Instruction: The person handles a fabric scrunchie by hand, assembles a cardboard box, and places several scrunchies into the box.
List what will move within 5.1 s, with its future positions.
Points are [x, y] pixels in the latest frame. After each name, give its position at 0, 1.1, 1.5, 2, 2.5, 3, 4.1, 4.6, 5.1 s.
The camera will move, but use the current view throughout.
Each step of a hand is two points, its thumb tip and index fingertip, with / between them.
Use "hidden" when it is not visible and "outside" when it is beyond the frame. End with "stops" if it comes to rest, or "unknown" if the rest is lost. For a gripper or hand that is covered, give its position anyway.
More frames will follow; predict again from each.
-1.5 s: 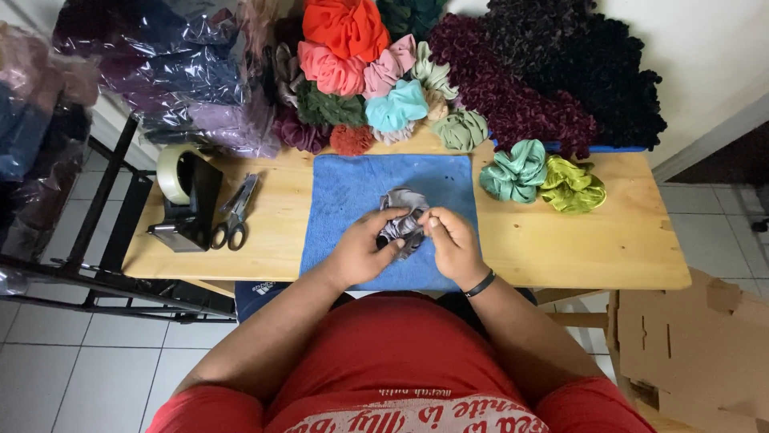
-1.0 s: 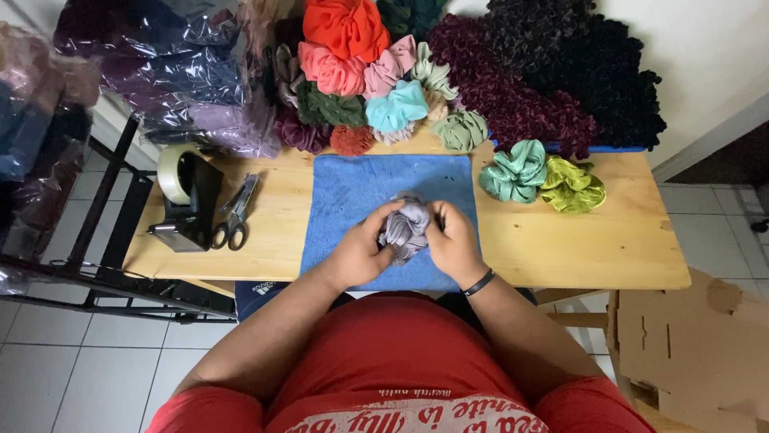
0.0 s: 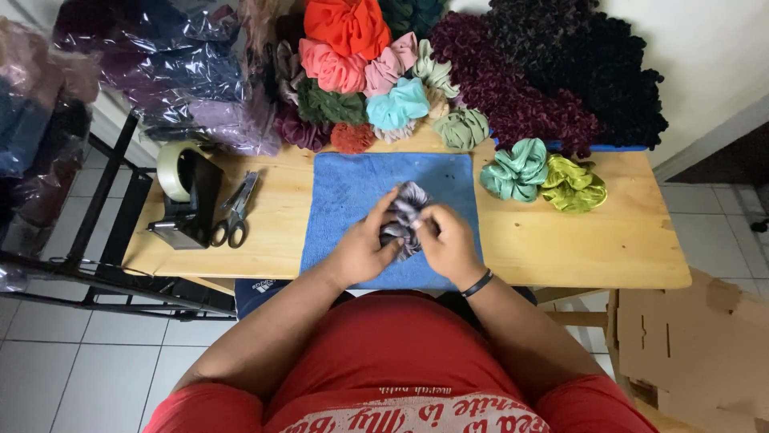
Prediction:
lavender-gray satin scrunchie: [405, 218] [402, 207] [411, 218] [403, 209] [406, 210] [403, 204] [401, 207] [396, 193] [399, 196]
left hand: [398, 244]/[396, 189] [403, 249]/[410, 201] [409, 258]/[425, 247] [397, 246]/[406, 203] [403, 253]/[400, 229] [403, 251]/[408, 208] [402, 243]/[404, 205] [404, 247]/[406, 221] [405, 250]/[412, 224]
right hand: [417, 222]/[419, 219] [406, 239]/[406, 218] [436, 208]/[433, 213] [424, 223]/[406, 230] [434, 212]/[431, 212] [416, 224]/[422, 210] [439, 226]/[421, 213] [413, 233]/[405, 211] [433, 214]/[425, 199]

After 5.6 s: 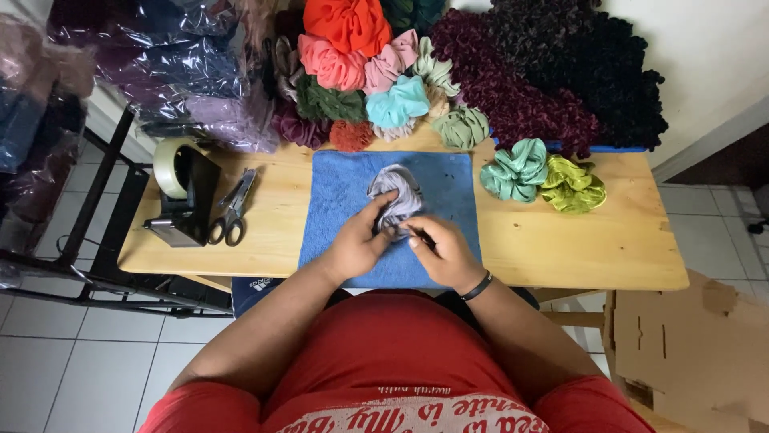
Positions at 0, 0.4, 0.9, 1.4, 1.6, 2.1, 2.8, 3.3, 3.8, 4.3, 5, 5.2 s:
lavender-gray satin scrunchie: [395, 197] [395, 206] [397, 241] [522, 185] [545, 227] stops
brown cardboard folding box: [692, 356] [692, 356] [692, 356] [692, 356] [692, 356] [692, 356] [692, 356] [726, 355] outside [747, 103] [427, 334] [369, 345]
black thread snips: [422, 237] [424, 234] [426, 239] [560, 227] [616, 222] [610, 230] stops
left hand: [395, 228]/[401, 188] [387, 227]/[394, 191] [385, 241]/[397, 221] [388, 225]/[395, 211] [393, 231]/[400, 216] [397, 239]/[404, 225] [361, 236]/[364, 210] [349, 233]/[353, 211] [344, 229]/[349, 211] [326, 214]/[353, 203] [299, 259]/[321, 236] [272, 269]/[295, 228]
right hand: [407, 233]/[402, 220] [405, 238]/[409, 215] [409, 238]/[405, 223] [558, 190]/[582, 174] [605, 219]/[621, 200] [646, 237]/[652, 214] [705, 279]/[704, 270] [618, 333]/[640, 344] outside [753, 305]/[727, 260] [587, 218]/[569, 187] [553, 269]/[514, 246]

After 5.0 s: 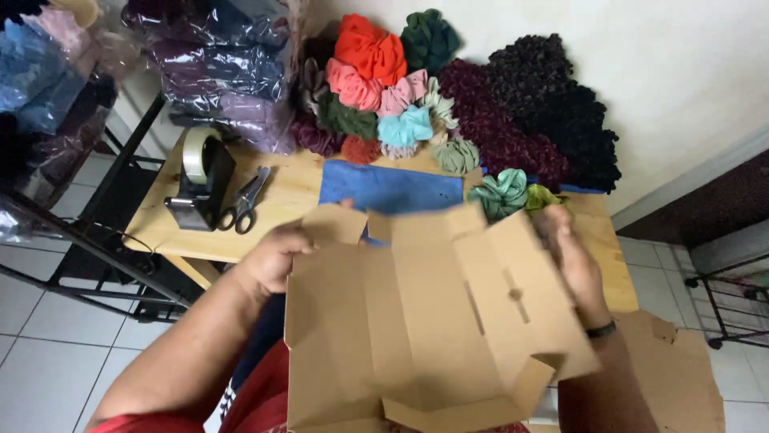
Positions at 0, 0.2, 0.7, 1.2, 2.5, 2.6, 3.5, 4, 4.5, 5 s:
lavender-gray satin scrunchie: [522, 245] [522, 245] [522, 245] [513, 230] [380, 216] [377, 218] [363, 225] stops
mint green satin scrunchie: [500, 192] [500, 192] [500, 192] [500, 192] [500, 192] [500, 192] [500, 192] [500, 192] [500, 192] [409, 242]
lime green satin scrunchie: [542, 197] [542, 197] [542, 197] [542, 197] [534, 196] [532, 199] [430, 212] [438, 223] [448, 230] [454, 231]
brown cardboard folding box: [427, 315] [379, 316] [388, 228] [402, 249] [402, 249] [402, 249] [400, 254] [404, 257] [399, 258] [406, 268]
left hand: [318, 241]/[337, 224] [300, 242]/[320, 211] [290, 268]/[292, 223] [300, 266]/[301, 243] [377, 230]/[385, 196] [374, 237]/[376, 201] [348, 197]/[343, 167] [366, 206]/[374, 190] [350, 197]/[338, 168] [350, 185]/[355, 176]
right hand: [561, 230]/[547, 206] [531, 274]/[497, 257] [506, 173]/[518, 147] [517, 237]/[518, 221] [520, 201]/[537, 183] [529, 209]/[543, 190] [431, 240]/[426, 205] [448, 229]/[444, 209] [471, 227]/[494, 203] [482, 212]/[480, 204]

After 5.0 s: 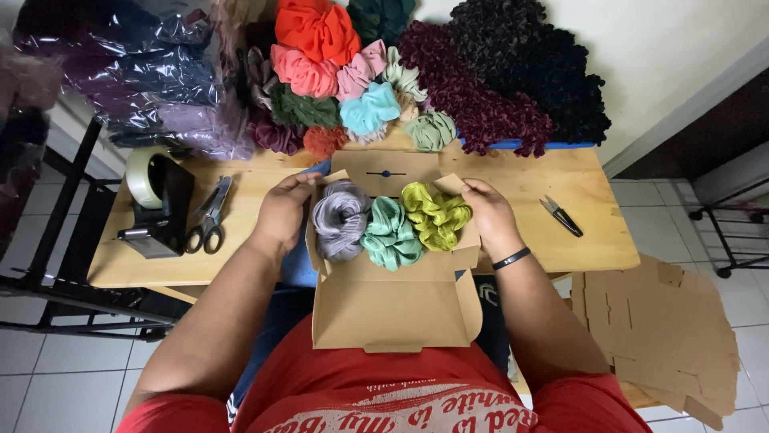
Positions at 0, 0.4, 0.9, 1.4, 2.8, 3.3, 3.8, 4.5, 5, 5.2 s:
lavender-gray satin scrunchie: [341, 220] [347, 224] [335, 243] [339, 237] [326, 243] [326, 243] [326, 243] [341, 231] [334, 228] [342, 229]
mint green satin scrunchie: [390, 233] [393, 240] [383, 257] [380, 259] [386, 245] [386, 245] [386, 245] [386, 245] [378, 252] [379, 253]
lime green satin scrunchie: [435, 215] [425, 218] [423, 235] [412, 234] [420, 215] [420, 215] [420, 215] [420, 215] [411, 220] [410, 222]
brown cardboard folding box: [390, 262] [386, 266] [379, 278] [376, 280] [383, 268] [381, 264] [387, 265] [387, 263] [379, 267] [378, 266]
left hand: [316, 185]/[321, 175] [348, 200]/[339, 173] [338, 225]/[323, 187] [357, 277]/[327, 196] [301, 297]/[309, 291] [304, 263]/[302, 261] [314, 270]/[315, 245] [340, 242]/[307, 191] [355, 260]/[320, 181] [360, 274]/[328, 191]
right hand: [463, 190]/[460, 182] [445, 192]/[442, 173] [453, 208]/[449, 181] [413, 269]/[416, 199] [460, 275]/[453, 250] [413, 334]/[412, 340] [479, 259]/[461, 242] [470, 232]/[470, 203] [426, 260]/[422, 182] [416, 275]/[418, 192]

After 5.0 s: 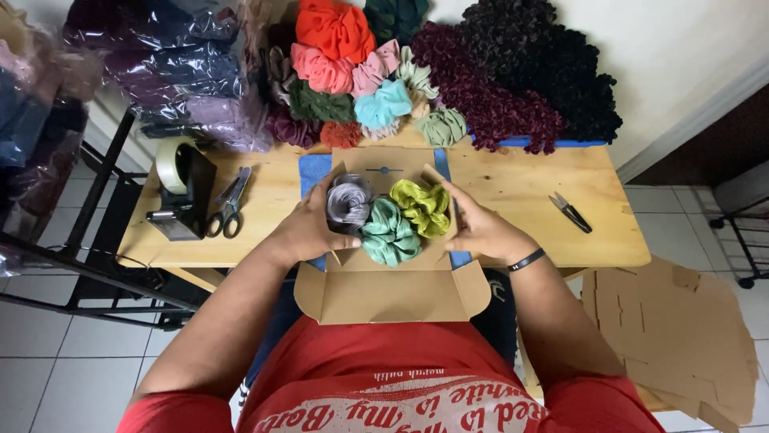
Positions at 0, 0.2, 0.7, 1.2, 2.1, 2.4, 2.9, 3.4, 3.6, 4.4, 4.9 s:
lavender-gray satin scrunchie: [348, 201] [355, 205] [361, 196] [359, 203] [352, 199] [344, 209] [346, 226] [348, 240] [344, 239] [350, 253] [350, 253]
mint green satin scrunchie: [389, 232] [390, 235] [391, 220] [392, 222] [388, 217] [386, 217] [392, 239] [395, 260] [392, 260] [386, 288] [400, 271]
lime green satin scrunchie: [422, 206] [420, 208] [419, 201] [418, 196] [417, 195] [425, 203] [424, 218] [425, 230] [422, 229] [412, 230] [412, 230]
left hand: [367, 244]/[336, 170] [372, 260]/[343, 180] [373, 229]/[340, 178] [379, 245]/[346, 196] [372, 224]/[338, 188] [331, 177]/[328, 169] [321, 182]/[333, 185] [328, 188]/[329, 173] [323, 180]/[344, 181] [348, 207]/[350, 191] [365, 206]/[363, 201]
right hand: [435, 246]/[433, 172] [425, 261]/[429, 182] [415, 246]/[429, 188] [416, 222]/[430, 199] [404, 243]/[407, 207] [454, 194]/[459, 168] [451, 184]/[441, 181] [452, 195]/[453, 180] [462, 181]/[448, 183] [381, 287]/[377, 288] [416, 202]/[409, 183]

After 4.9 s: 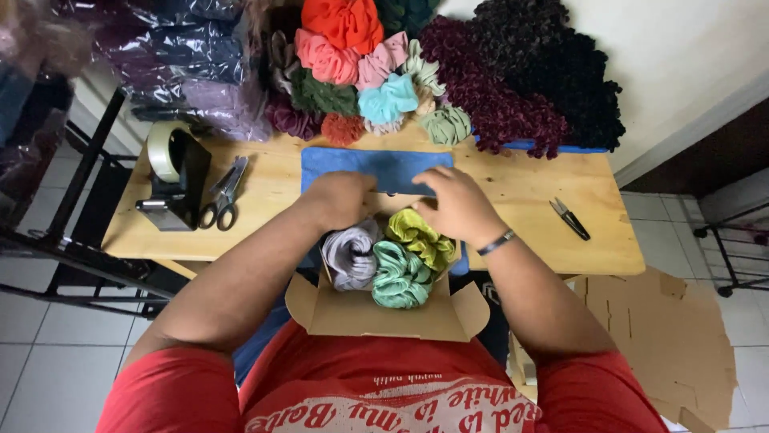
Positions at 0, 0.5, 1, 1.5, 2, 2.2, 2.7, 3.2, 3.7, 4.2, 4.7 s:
lavender-gray satin scrunchie: [351, 255] [351, 255] [345, 204] [361, 261] [349, 242] [349, 244] [333, 209] [399, 233] [436, 231] [445, 225] [429, 226]
mint green satin scrunchie: [401, 275] [401, 275] [387, 234] [394, 243] [394, 237] [395, 239] [379, 180] [373, 187] [384, 206] [398, 221] [388, 224]
lime green satin scrunchie: [422, 237] [422, 237] [426, 207] [421, 226] [432, 225] [432, 226] [388, 133] [322, 169] [325, 195] [359, 239] [351, 226]
brown cardboard folding box: [388, 269] [387, 269] [389, 268] [389, 268] [389, 265] [390, 267] [408, 221] [384, 178] [397, 186] [396, 193] [391, 192]
left hand: [368, 206]/[365, 200] [363, 209]/[361, 195] [371, 253]/[373, 217] [382, 256]/[392, 192] [386, 218]/[394, 177] [387, 207]/[393, 187] [331, 177]/[341, 177] [359, 239]/[326, 202] [313, 220]/[294, 184] [347, 215]/[345, 189] [357, 246]/[335, 187]
right hand: [420, 205]/[413, 184] [423, 230]/[411, 225] [400, 261]/[392, 237] [417, 253]/[421, 237] [507, 235]/[496, 212] [466, 270]/[450, 253] [515, 244]/[505, 240] [428, 266]/[445, 221] [442, 230]/[457, 189] [456, 204]/[444, 182] [423, 229]/[441, 187]

